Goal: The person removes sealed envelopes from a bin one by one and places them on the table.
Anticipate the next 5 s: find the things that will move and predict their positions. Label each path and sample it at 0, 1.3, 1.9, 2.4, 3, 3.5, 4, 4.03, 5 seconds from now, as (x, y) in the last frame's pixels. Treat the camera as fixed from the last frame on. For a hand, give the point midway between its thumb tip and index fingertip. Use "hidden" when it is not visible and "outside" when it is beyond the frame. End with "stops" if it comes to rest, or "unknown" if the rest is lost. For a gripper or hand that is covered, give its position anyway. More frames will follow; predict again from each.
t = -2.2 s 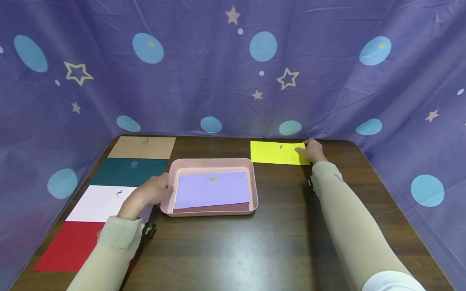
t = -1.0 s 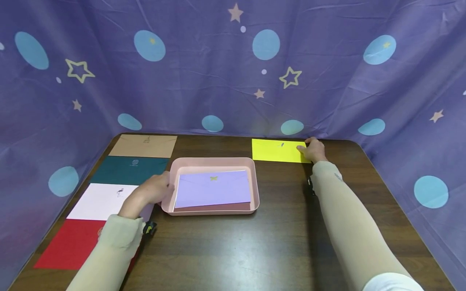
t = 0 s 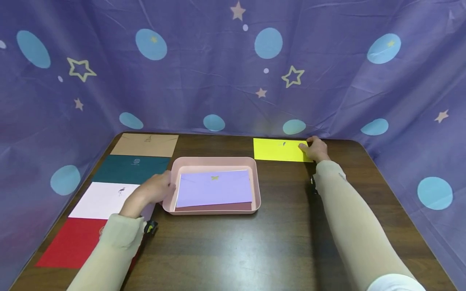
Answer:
right hand: (300, 143) (239, 162) (235, 174) (234, 179) (233, 181) stops

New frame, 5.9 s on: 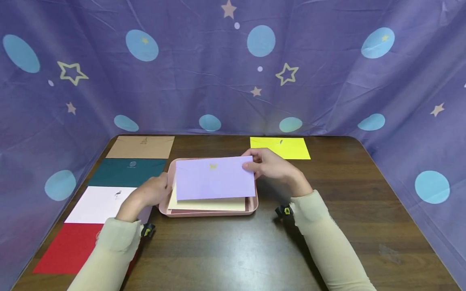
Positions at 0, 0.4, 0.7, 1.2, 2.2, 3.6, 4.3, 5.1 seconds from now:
lavender envelope with butterfly emblem: (216, 178) (223, 171) (227, 169) (245, 162) (291, 157) (286, 173) stops
right hand: (237, 166) (246, 160) (251, 159) (269, 151) (311, 149) (304, 161) stops

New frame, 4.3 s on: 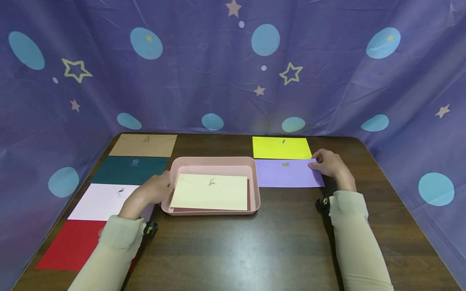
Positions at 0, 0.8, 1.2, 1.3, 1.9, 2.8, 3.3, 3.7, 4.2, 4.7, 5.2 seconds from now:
right hand: (307, 161) (308, 161) (308, 162) (308, 162) (308, 163) (309, 163) (308, 162) (308, 161) (287, 152) (248, 164) (234, 177)

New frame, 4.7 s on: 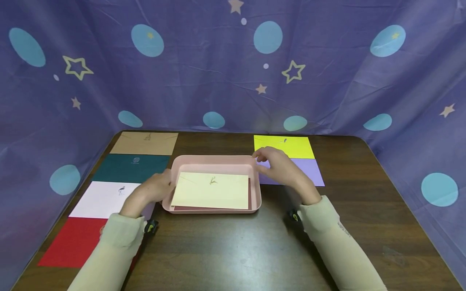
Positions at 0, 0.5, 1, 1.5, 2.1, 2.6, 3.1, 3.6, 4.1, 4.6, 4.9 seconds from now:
cream envelope with deer emblem: (212, 190) (212, 190) (212, 190) (211, 190) (210, 190) (210, 190) (211, 189) (211, 189) (217, 183) (229, 171) (240, 169)
right hand: (250, 162) (236, 176) (234, 181) (233, 181) (234, 178) (234, 177) (233, 178) (233, 178) (238, 173) (253, 162) (264, 160)

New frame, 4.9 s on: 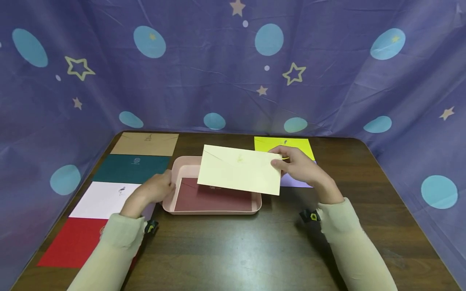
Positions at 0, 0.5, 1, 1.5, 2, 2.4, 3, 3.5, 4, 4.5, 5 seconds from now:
cream envelope with deer emblem: (240, 170) (251, 174) (269, 179) (280, 182) (293, 184) (302, 187) (299, 194) (296, 197) (297, 202) stops
right hand: (264, 161) (273, 164) (290, 168) (301, 170) (313, 173) (321, 176) (316, 181) (314, 186) (313, 190) stops

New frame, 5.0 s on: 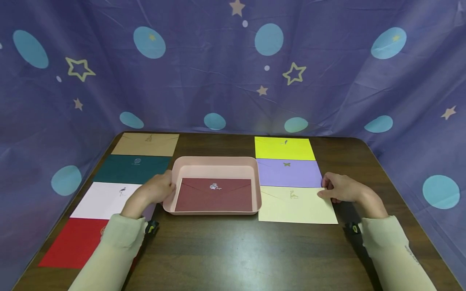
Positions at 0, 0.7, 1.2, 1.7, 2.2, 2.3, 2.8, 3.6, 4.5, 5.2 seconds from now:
right hand: (316, 191) (316, 191) (316, 191) (316, 191) (316, 190) (317, 189) (318, 180) (292, 165) (247, 175) (237, 183)

